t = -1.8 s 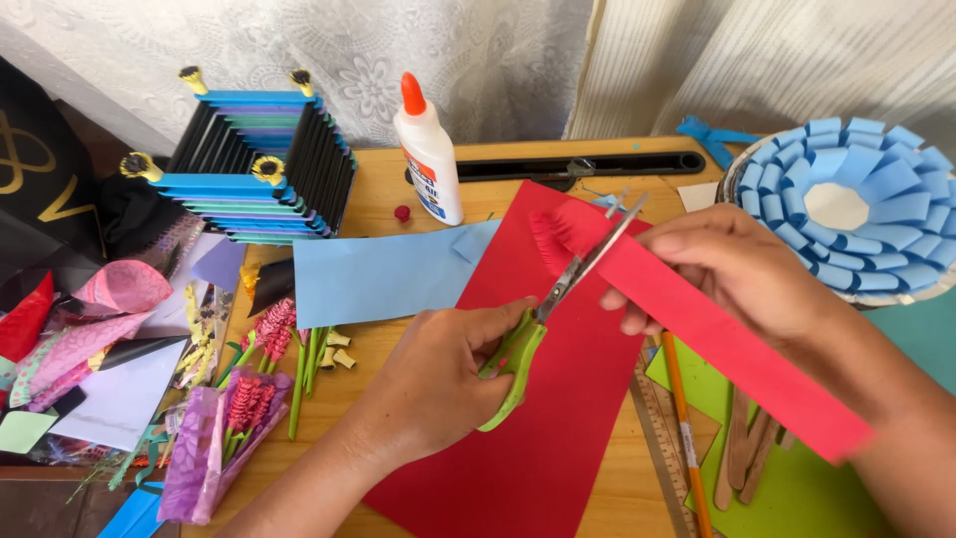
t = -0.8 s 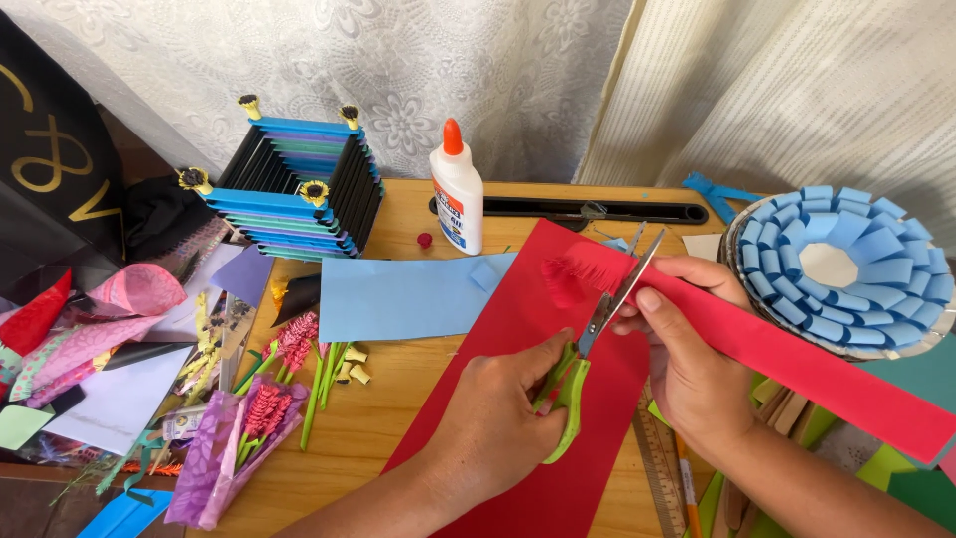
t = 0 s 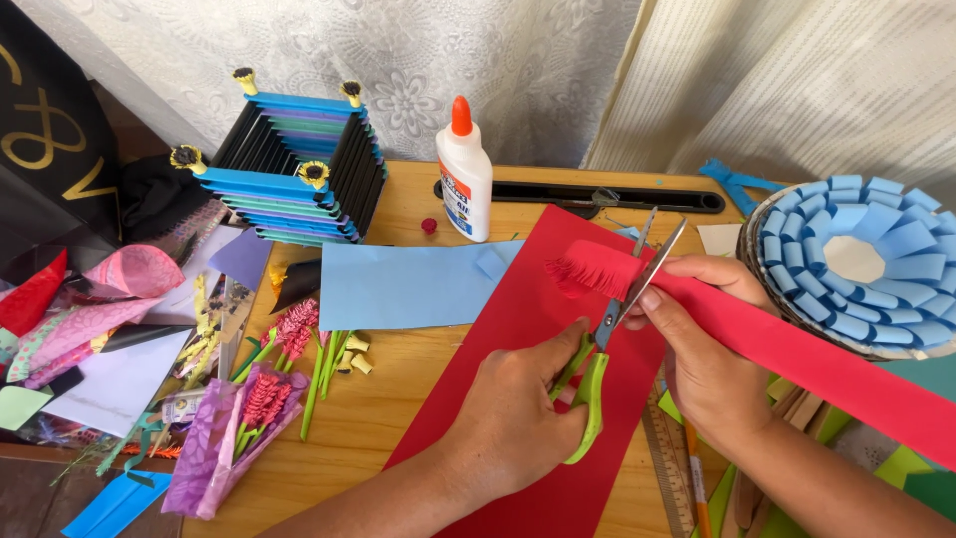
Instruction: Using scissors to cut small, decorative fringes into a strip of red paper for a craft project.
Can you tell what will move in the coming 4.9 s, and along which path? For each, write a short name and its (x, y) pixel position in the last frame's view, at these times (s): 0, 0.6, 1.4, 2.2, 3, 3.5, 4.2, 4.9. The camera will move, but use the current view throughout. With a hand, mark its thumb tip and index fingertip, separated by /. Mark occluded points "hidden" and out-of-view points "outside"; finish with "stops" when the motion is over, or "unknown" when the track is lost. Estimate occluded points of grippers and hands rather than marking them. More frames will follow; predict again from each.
left hand: (587, 398)/(597, 327) (586, 390)/(599, 329) (583, 402)/(593, 325) (578, 392)/(606, 358) (580, 403)/(587, 325) (579, 397)/(601, 341) (577, 391)/(603, 357) (585, 400)/(599, 347)

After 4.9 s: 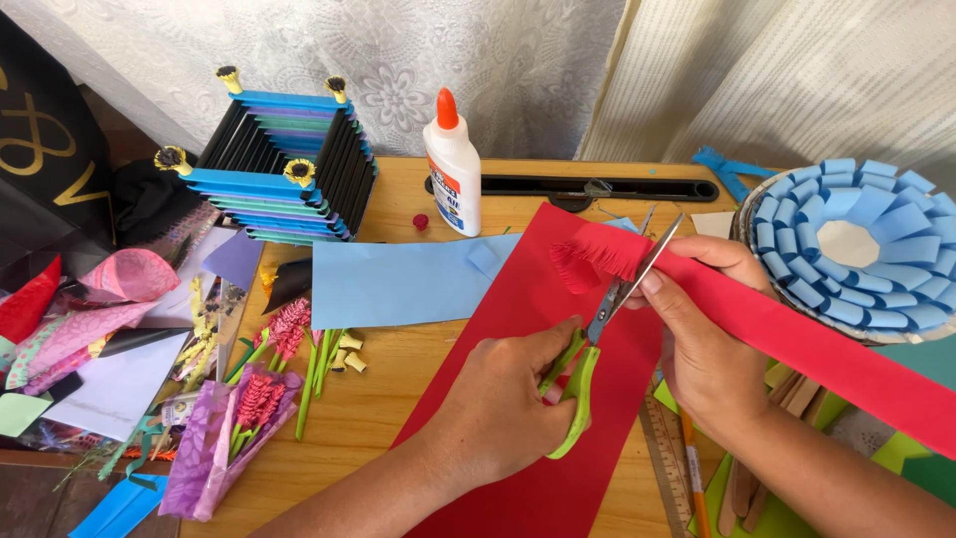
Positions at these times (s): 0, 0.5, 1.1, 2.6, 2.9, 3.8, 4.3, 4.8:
left hand: (580, 394)/(594, 340) (570, 391)/(595, 350) (569, 383)/(593, 368) (571, 388)/(603, 345) (579, 394)/(597, 351) (569, 388)/(597, 370) (573, 391)/(598, 354) (577, 391)/(600, 337)
right hand: (649, 280)/(675, 250) (645, 281)/(667, 252) (637, 283)/(656, 257) (639, 284)/(659, 257) (646, 279)/(668, 250) (637, 283)/(659, 258) (644, 279)/(667, 251) (646, 278)/(674, 248)

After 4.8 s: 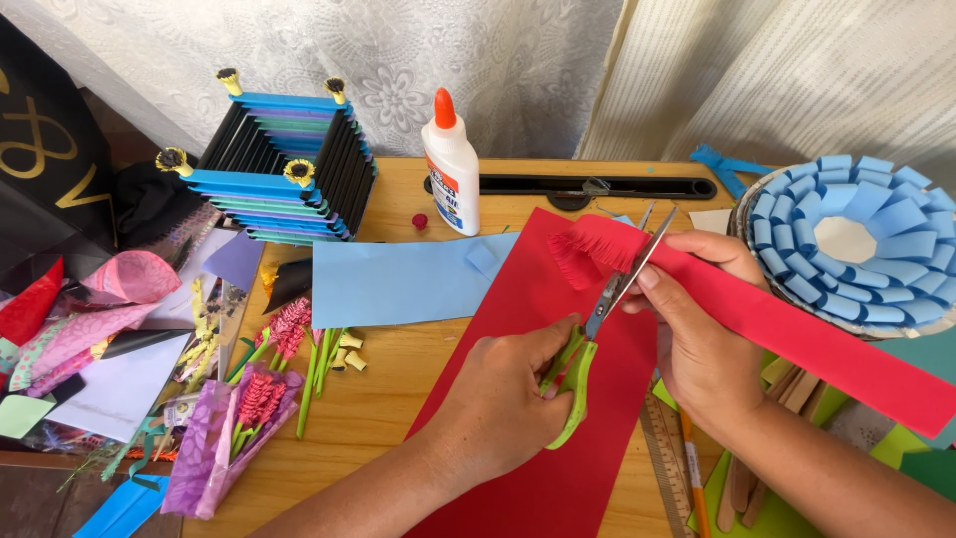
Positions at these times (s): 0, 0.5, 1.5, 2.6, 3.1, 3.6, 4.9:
left hand: (576, 388)/(599, 334) (576, 387)/(597, 353) (575, 391)/(593, 375) (570, 385)/(589, 376) (576, 392)/(590, 325) (577, 383)/(598, 363) (576, 389)/(598, 352)
right hand: (644, 275)/(672, 246) (634, 282)/(659, 255) (642, 277)/(669, 248) (632, 286)/(655, 257) (640, 278)/(665, 249) stops

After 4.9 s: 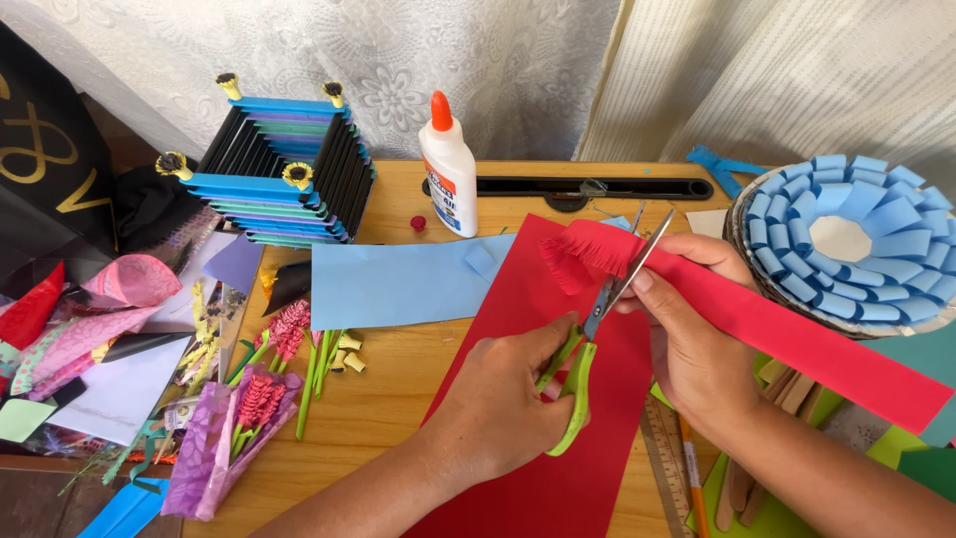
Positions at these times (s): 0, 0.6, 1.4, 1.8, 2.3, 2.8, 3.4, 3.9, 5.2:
left hand: (573, 389)/(596, 352) (567, 385)/(597, 357) (567, 379)/(577, 380) (568, 385)/(590, 335) (571, 385)/(594, 347) (574, 384)/(584, 320) (571, 379)/(586, 370) stops

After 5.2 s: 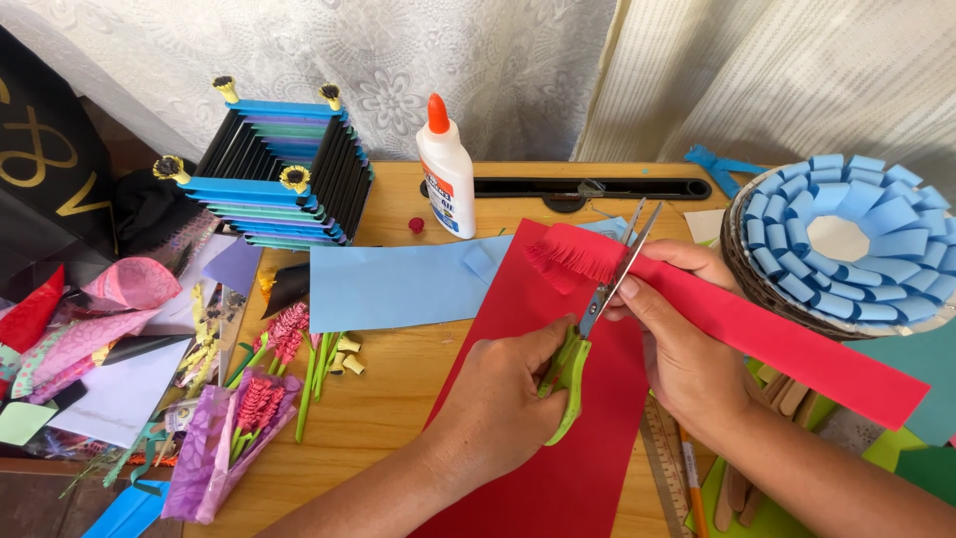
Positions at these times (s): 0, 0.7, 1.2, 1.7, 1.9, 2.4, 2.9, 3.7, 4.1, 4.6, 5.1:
left hand: (573, 380)/(587, 372) (569, 385)/(592, 370) (574, 384)/(594, 360) (564, 380)/(574, 384) (566, 390)/(590, 333) (569, 383)/(583, 372) (573, 380)/(589, 363) (574, 391)/(591, 370) (571, 386)/(592, 368) (569, 378)/(580, 377) (561, 391)/(585, 331)

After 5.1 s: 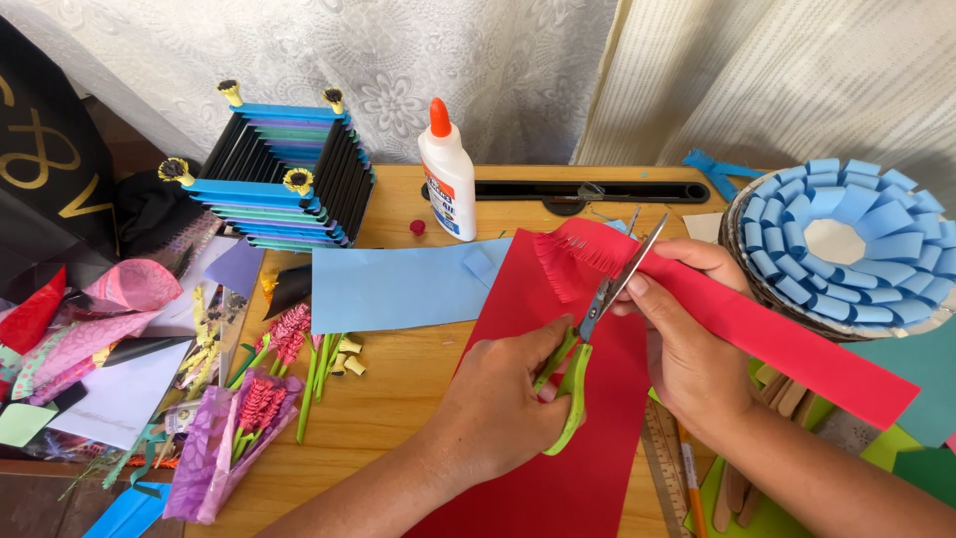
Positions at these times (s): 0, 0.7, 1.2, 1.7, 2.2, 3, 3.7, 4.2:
left hand: (561, 392)/(585, 333) (567, 387)/(586, 329) (566, 382)/(581, 376) (569, 392)/(578, 385) (563, 386)/(588, 358) (567, 390)/(590, 339) (560, 389)/(595, 360) (558, 384)/(587, 370)

